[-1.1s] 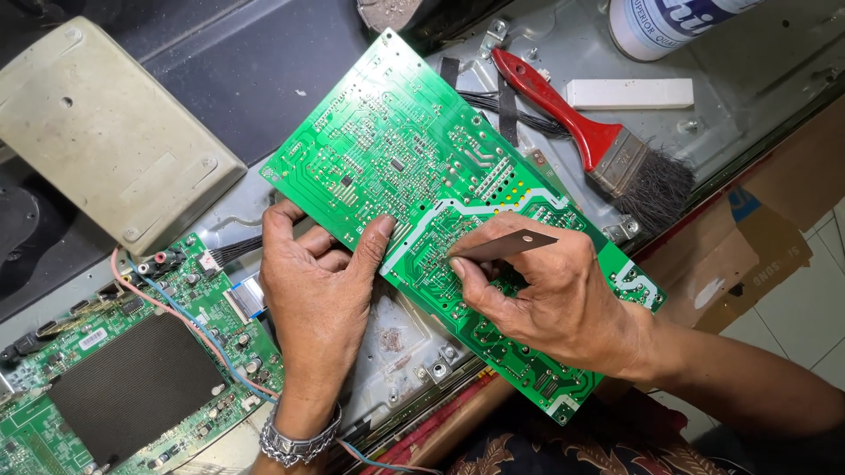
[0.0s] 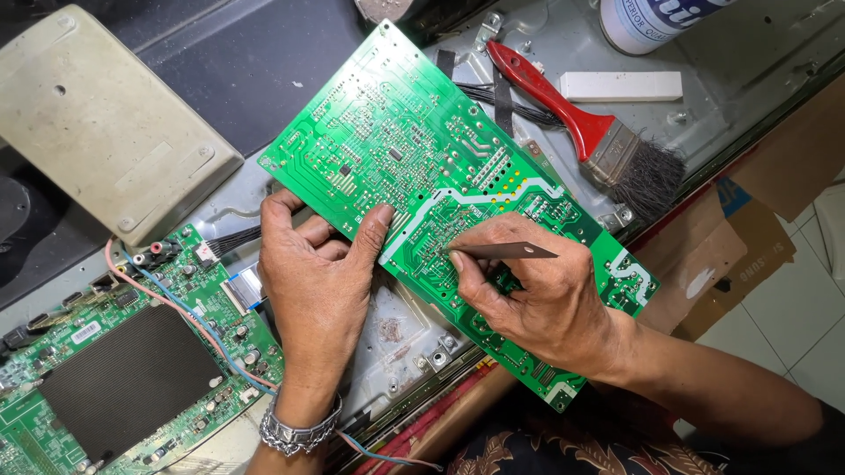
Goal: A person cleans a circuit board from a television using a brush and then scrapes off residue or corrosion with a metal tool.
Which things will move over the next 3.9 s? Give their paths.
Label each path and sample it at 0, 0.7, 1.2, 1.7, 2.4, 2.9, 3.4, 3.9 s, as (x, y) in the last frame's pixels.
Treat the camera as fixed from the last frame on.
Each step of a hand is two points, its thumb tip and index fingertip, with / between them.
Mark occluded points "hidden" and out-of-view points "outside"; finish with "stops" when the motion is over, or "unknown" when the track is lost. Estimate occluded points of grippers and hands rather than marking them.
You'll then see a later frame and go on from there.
large green circuit board with white stripe: (453, 214) (453, 213) (454, 214) (453, 212) (475, 230) (383, 319) (454, 278) (461, 254)
flat metal scraper blade: (503, 251) (505, 243) (505, 236) (494, 244) (719, 292) (454, 48) (314, 79) (604, 203)
left hand: (386, 211)/(323, 196) (385, 208)/(324, 196) (385, 210)/(324, 195) (385, 210)/(324, 195) (352, 206)/(320, 191) (397, 470)/(362, 430) (602, 448)/(553, 375) (366, 369)/(288, 317)
right hand: (457, 256)/(457, 251) (458, 254)/(457, 251) (459, 249)/(459, 244) (447, 255)/(449, 258) (668, 311)/(653, 306) (432, 106)/(412, 37) (318, 141)/(330, 135) (562, 246)/(537, 229)

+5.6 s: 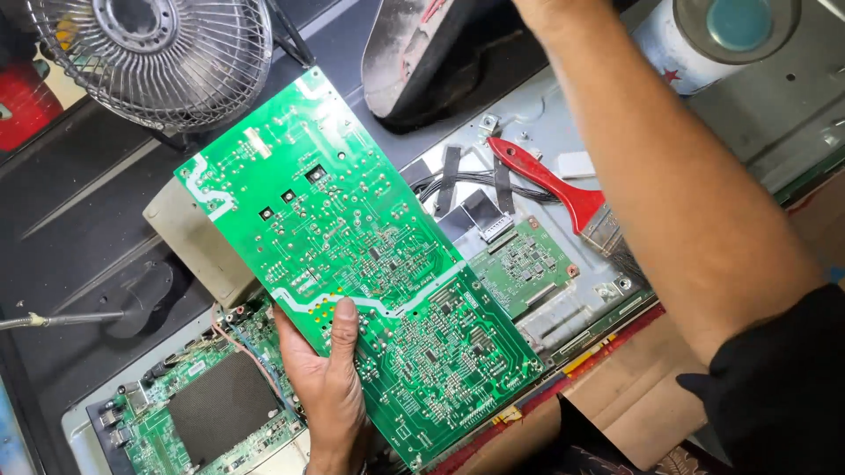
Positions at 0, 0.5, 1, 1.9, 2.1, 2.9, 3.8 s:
large green circuit board with white stripe: (359, 270) (371, 296) (377, 293) (398, 315) (389, 314) (378, 304) (374, 300)
flat metal scraper blade: hidden hidden hidden (534, 263) (532, 263) (528, 264) (531, 281)
left hand: (344, 305)/(299, 271) (362, 333)/(311, 302) (367, 329)/(323, 295) (391, 353)/(337, 329) (394, 360)/(335, 333) (380, 349)/(322, 321) (383, 347)/(331, 318)

